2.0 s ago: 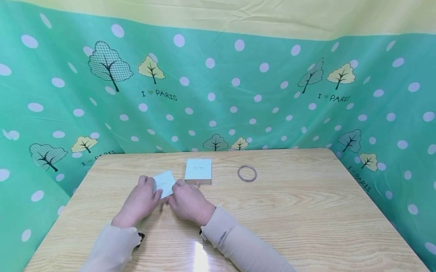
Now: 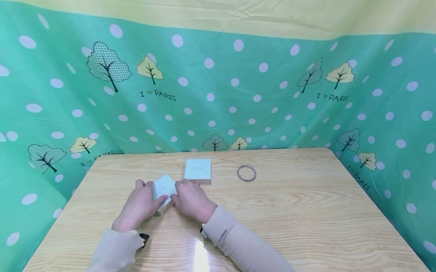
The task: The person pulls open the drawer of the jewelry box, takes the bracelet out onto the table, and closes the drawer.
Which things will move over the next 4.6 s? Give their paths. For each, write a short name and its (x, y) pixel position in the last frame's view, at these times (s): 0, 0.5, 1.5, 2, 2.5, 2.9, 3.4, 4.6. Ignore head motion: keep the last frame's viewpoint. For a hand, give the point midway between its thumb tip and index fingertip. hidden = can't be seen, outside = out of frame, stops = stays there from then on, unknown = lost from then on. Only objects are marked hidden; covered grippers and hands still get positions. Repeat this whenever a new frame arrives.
light blue jewelry box: (164, 191) (164, 193) (166, 198) (167, 200) (168, 201) (169, 202) (170, 201) (176, 202)
left hand: (155, 195) (155, 196) (155, 199) (156, 201) (157, 202) (158, 202) (160, 202) (165, 204)

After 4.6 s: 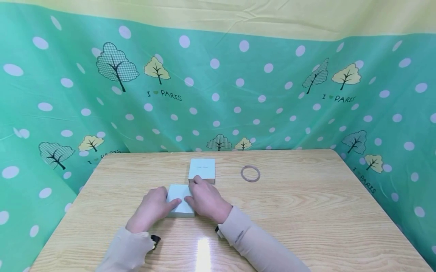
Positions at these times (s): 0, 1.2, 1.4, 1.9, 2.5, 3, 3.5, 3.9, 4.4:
light blue jewelry box: (181, 200) (189, 199) (190, 200) (193, 199) (196, 199) (198, 198) stops
left hand: (170, 202) (179, 203) (180, 203) (183, 203) (185, 201) (188, 201) (188, 200) (189, 194) (193, 196)
right hand: (184, 192) (192, 193) (193, 193) (196, 192) (198, 192) (201, 192) (201, 192) (211, 185) (215, 196)

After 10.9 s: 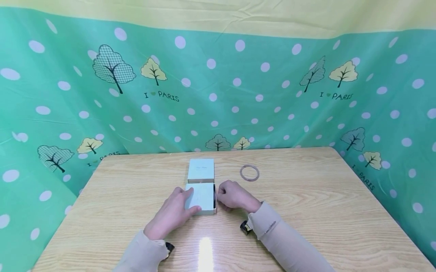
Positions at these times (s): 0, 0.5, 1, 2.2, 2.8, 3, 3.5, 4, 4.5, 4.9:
right hand: (217, 201) (218, 201) (220, 200) (222, 200) (224, 200) (224, 200) (227, 200) (228, 200) stops

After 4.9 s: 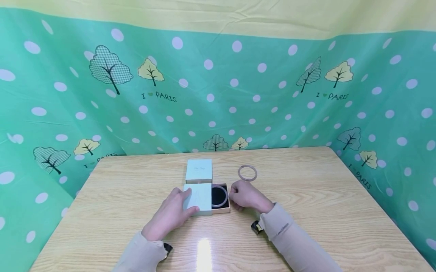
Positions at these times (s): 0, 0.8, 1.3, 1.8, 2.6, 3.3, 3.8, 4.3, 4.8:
right hand: (229, 199) (232, 199) (232, 200) (234, 200) (235, 200) (236, 199) (239, 197) (238, 191) (233, 187)

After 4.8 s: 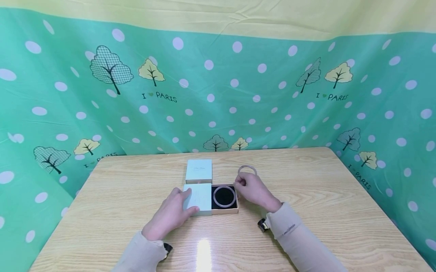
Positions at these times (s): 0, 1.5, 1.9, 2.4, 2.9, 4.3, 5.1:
right hand: (233, 187) (215, 196) (214, 196) (212, 197) (212, 198) stops

